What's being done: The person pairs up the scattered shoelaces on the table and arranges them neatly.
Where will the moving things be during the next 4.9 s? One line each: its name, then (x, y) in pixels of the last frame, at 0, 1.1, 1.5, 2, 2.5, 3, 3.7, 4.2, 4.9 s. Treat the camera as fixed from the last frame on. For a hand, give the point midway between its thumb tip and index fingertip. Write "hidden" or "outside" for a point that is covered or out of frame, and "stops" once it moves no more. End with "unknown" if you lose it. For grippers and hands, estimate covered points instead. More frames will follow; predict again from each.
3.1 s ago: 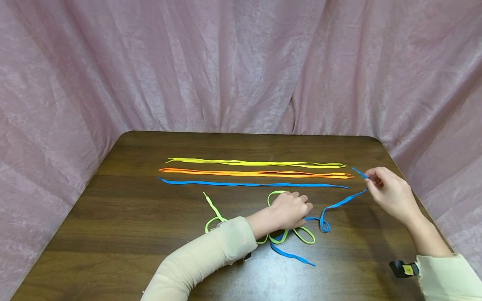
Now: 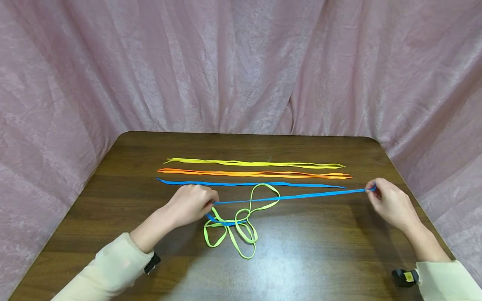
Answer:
blue shoelace: (255, 201) (262, 189) (261, 187) (257, 181) (255, 178) (255, 181) (255, 186) stops
left hand: (211, 202) (171, 185) (163, 181) (162, 177) (162, 174) (162, 178) (161, 182) (163, 181) (181, 182)
right hand: (365, 191) (364, 196) (358, 192) (350, 186) (347, 180) (343, 183) (346, 187) (343, 187) (329, 183)

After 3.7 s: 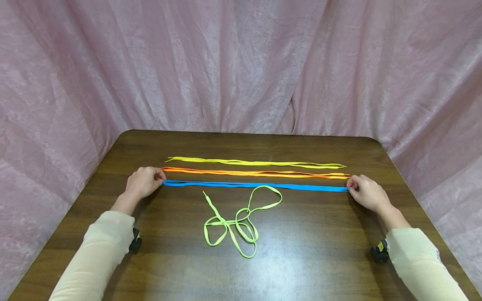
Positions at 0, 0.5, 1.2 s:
left hand: (162, 180) (164, 180) (182, 181)
right hand: (347, 188) (344, 187) (331, 183)

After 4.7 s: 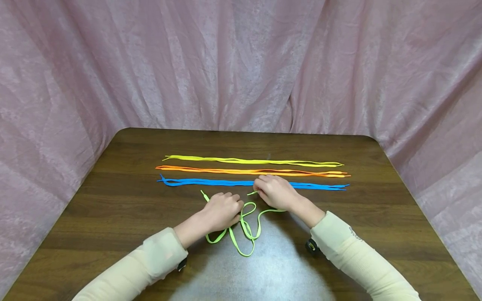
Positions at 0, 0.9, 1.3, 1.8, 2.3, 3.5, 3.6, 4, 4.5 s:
neon green shoelace: (260, 215) (265, 218) (261, 217) (252, 209) (247, 203) (250, 193) stops
left hand: (235, 213) (229, 219) (217, 212) (193, 194) (170, 189) (153, 187) (154, 187) (156, 188) (154, 191)
right hand: (254, 191) (261, 191) (272, 186) (298, 185) (321, 188) (340, 195) stops

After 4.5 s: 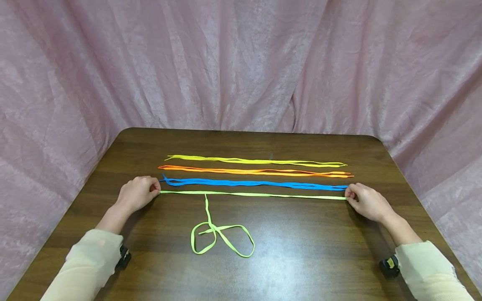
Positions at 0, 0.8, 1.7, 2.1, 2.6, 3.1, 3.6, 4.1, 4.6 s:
left hand: (156, 191) (159, 191) (177, 189) (198, 199) (207, 208) (203, 211) (195, 210) (180, 207) (172, 206)
right hand: (344, 198) (342, 199) (320, 197) (298, 204) (278, 208) (261, 209) (239, 218) (226, 225) (226, 226)

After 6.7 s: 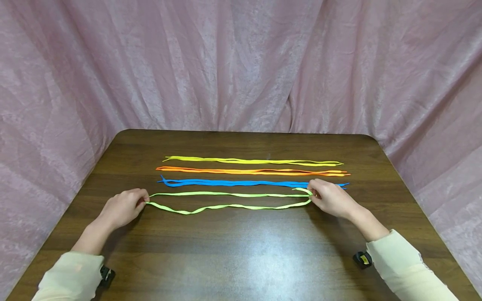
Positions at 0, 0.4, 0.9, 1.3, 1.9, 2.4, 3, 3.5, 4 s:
neon green shoelace: (232, 206) (241, 202) (244, 201) (247, 201) (251, 202) (252, 200) stops
left hand: (144, 202) (144, 202) (143, 202) (144, 201) (149, 198) (152, 196) stops
right hand: (309, 195) (322, 195) (332, 197) (341, 200) (348, 203) (349, 202) (349, 199) stops

